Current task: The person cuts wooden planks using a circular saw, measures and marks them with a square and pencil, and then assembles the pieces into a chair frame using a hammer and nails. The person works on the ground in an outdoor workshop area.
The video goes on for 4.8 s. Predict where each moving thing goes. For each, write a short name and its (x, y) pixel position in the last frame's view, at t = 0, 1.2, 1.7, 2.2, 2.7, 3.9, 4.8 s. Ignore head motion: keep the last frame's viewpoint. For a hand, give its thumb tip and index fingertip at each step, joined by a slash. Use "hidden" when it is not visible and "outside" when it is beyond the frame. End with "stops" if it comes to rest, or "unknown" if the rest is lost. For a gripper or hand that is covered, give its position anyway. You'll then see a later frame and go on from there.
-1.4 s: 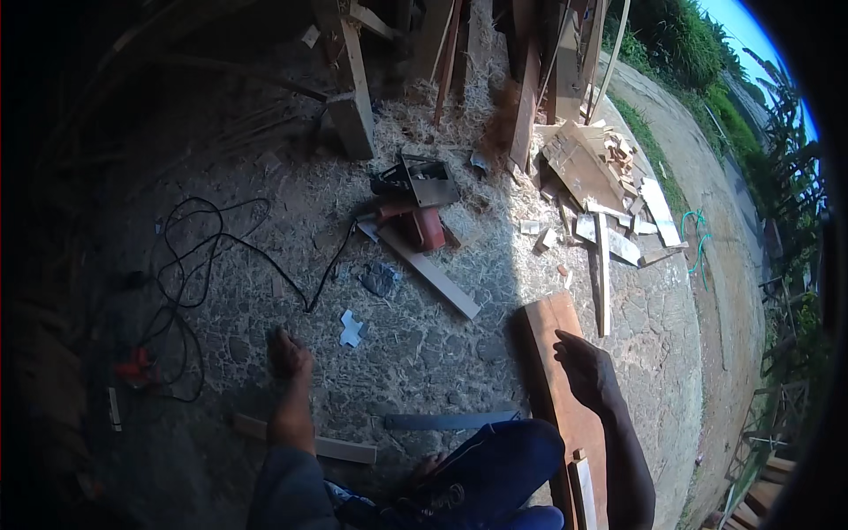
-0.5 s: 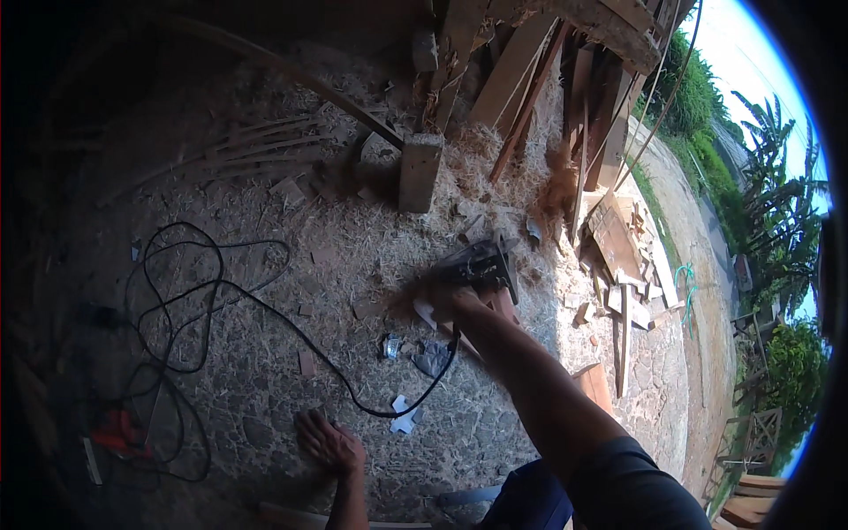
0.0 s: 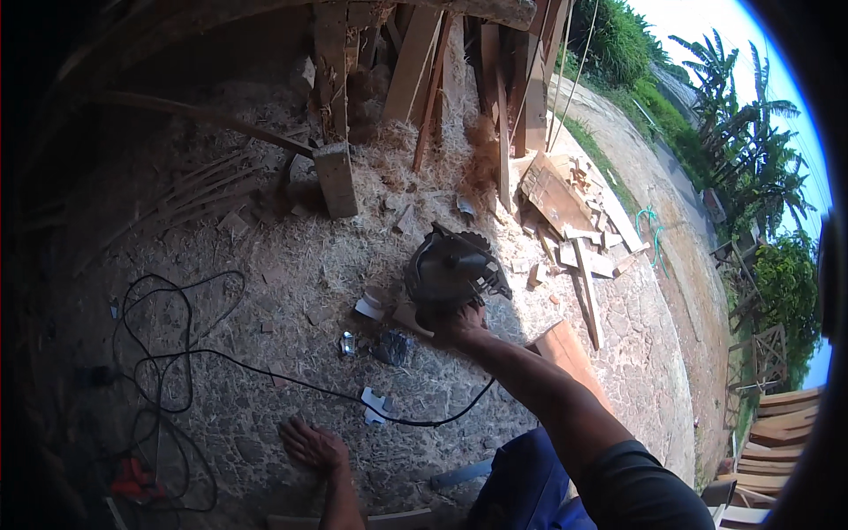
red and grey circular saw: (453, 272) (553, 285) (514, 272) (490, 281) (488, 296) stops
cross-shaped wooden cutting jig: hidden hidden hidden hidden hidden (361, 220) (341, 419)
left hand: (317, 430)/(293, 420) (336, 427)/(292, 413) (339, 436)/(293, 420) (346, 436)/(299, 422) (352, 432)/(306, 419) (342, 433)/(296, 416) (381, 456)/(325, 446)
right hand: (440, 331)/(432, 314) (533, 329)/(523, 320) (478, 310)/(479, 296) (469, 337)/(466, 330) outside (503, 319)/(483, 287) (481, 362)/(478, 332)

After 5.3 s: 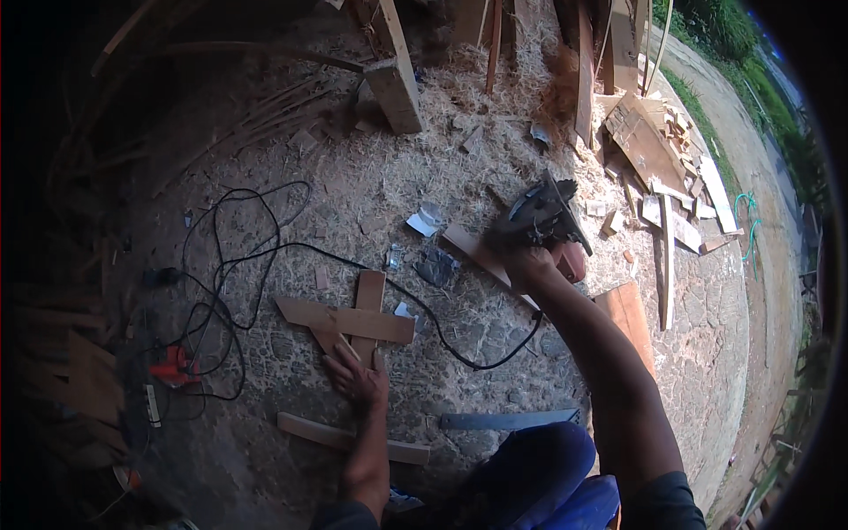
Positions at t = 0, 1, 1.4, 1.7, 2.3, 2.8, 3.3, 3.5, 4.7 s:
red and grey circular saw: (546, 228) (715, 399) (669, 526) outside outside outside outside outside outside
cross-shaped wooden cutting jig: (355, 325) (365, 345) (544, 411) (680, 439) (629, 496) (632, 497) (630, 497) (631, 500) (634, 504)
left hand: (378, 354)/(338, 346) (379, 345)/(349, 322) (398, 343)/(363, 278) (644, 439)/(696, 408) (602, 494)/(647, 470) (631, 494)/(649, 478) (632, 494)/(642, 477) (631, 498)/(643, 480) (631, 504)/(640, 486)
right hand: (518, 279)/(511, 257) (700, 421)/(733, 398) outside/(672, 525) outside outside outside outside outside outside

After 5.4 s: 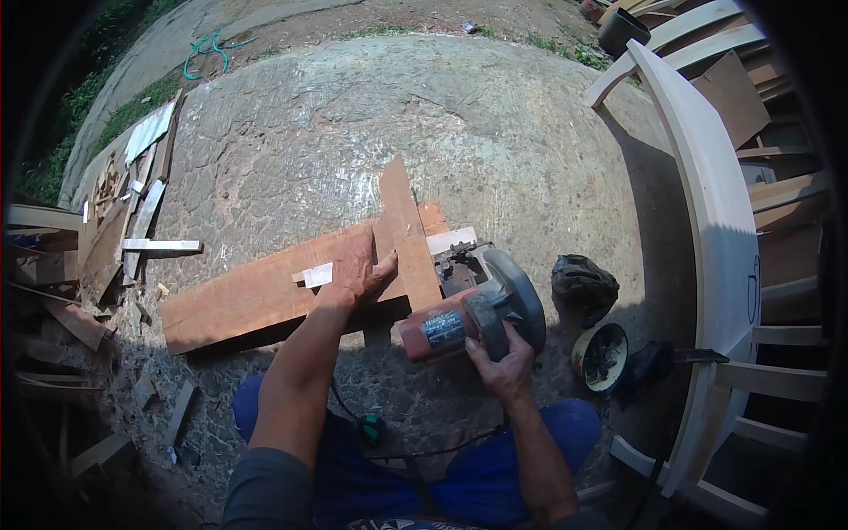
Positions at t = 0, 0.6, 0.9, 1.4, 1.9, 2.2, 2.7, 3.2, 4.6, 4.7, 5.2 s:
red and grey circular saw: (474, 307) (465, 302) (466, 300) (463, 297) (459, 281) (453, 271) (450, 257) (446, 233) (319, 126) (306, 137) (310, 170)
cross-shaped wooden cutting jig: (403, 238) (396, 227) (389, 224) (377, 227) (368, 220) (369, 212) (376, 209) (373, 204) (349, 266) (342, 270) (338, 216)
left hand: (394, 254)/(376, 229) (397, 255)/(379, 230) (396, 254)/(379, 227) (396, 256)/(380, 228) (396, 256)/(380, 227) (396, 259)/(379, 229) (397, 261)/(378, 238) (393, 259)/(377, 243) (414, 256)/(395, 226) (407, 253)/(389, 227) (400, 257)/(384, 235)
right hand: (470, 341)/(480, 322) (462, 345)/(473, 336) (464, 345)/(473, 333) (468, 342)/(476, 327) (465, 323)/(473, 309) (462, 311)/(468, 305) (458, 294)/(465, 289) (447, 261)/(449, 253) (316, 190)/(314, 189) (301, 199)/(302, 197) (299, 226)/(298, 219)

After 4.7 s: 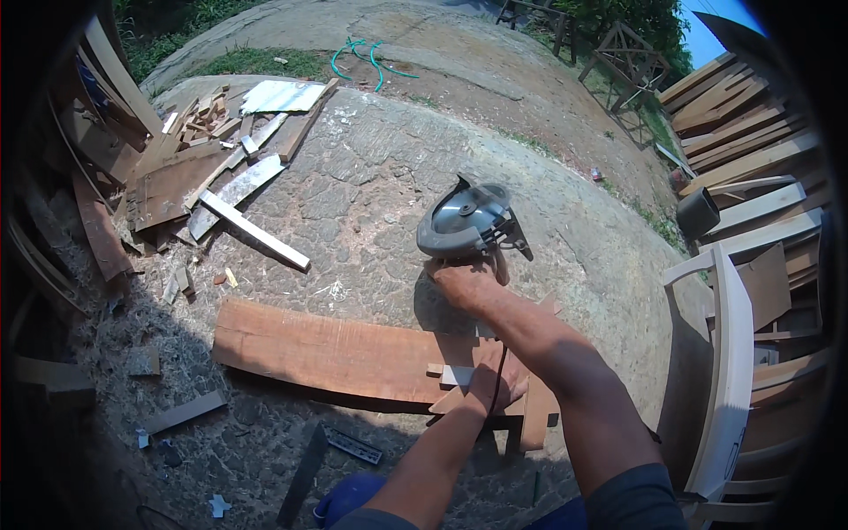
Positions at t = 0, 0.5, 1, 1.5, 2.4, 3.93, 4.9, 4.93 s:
red and grey circular saw: (470, 225) (454, 253) stops
cross-shaped wooden cutting jig: (535, 395) (554, 351) (584, 366) (577, 402) (614, 466) (667, 504) stops
pale wooden rail with tenon: (457, 375) (457, 375) (457, 375) (457, 375) (457, 375) outside stops
green pencil: (535, 488) (535, 488) (535, 488) (535, 488) hidden outside outside outside
left hand: (525, 377)/(516, 348) (522, 380)/(511, 354) (525, 390)/(519, 363) (512, 378)/(514, 350) (436, 349)/(437, 338) outside outside outside
right hand: (455, 288)/(451, 284) (430, 306)/(426, 297) (415, 305)/(412, 297) (548, 397)/(567, 400) (582, 467)/(575, 457) outside outside outside

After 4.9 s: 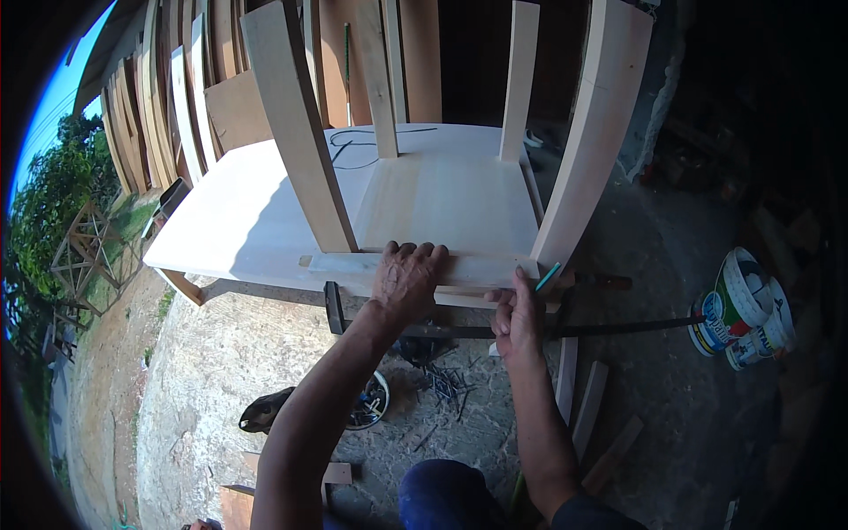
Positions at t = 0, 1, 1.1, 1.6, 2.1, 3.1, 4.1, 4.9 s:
pale wooden rail with tenon: (419, 269) (371, 266) (373, 266) (370, 268) (372, 266) (282, 424) outside hidden
green pencil: (546, 277) (387, 206) (387, 205) (373, 215) (375, 197) (362, 441) (418, 504) hidden
left hand: (421, 281)/(435, 259) (431, 284)/(442, 249) (433, 284)/(445, 248) (434, 282)/(447, 244) (432, 290)/(441, 257) (253, 422)/(248, 412) (211, 529)/(214, 524) outside
right hand: (518, 268)/(504, 287) (371, 205)/(380, 213) (371, 207)/(381, 213) (357, 216)/(367, 224) (367, 184)/(367, 202) (361, 441)/(345, 418) (411, 509)/(412, 504) (361, 426)/(358, 422)

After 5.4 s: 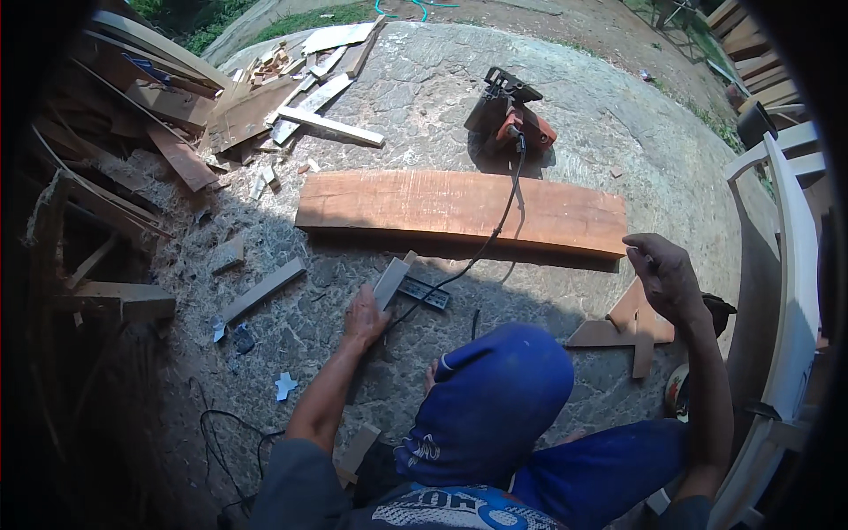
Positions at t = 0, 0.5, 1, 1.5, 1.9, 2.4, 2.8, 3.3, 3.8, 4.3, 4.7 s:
pale wooden rail with tenon: (378, 298) (315, 253) (426, 239) (478, 229) (474, 239) (476, 233) stops
metal try square: (417, 290) (378, 246) (531, 148) (437, 216) stops
left hand: (391, 309)/(372, 293) (330, 251)/(311, 237) (441, 222)/(430, 197) (486, 226)/(490, 216) (472, 233)/(483, 222) (481, 219)/(492, 222) (483, 225)/(491, 226) (483, 222)/(494, 230) stops
right hand: (635, 255)/(631, 246) (408, 243)/(410, 202) (583, 219)/(572, 206) (493, 260)/(491, 249) (491, 257)/(491, 256) (490, 254)/(493, 255) (488, 258)/(492, 259) (493, 256)/(491, 254) stops

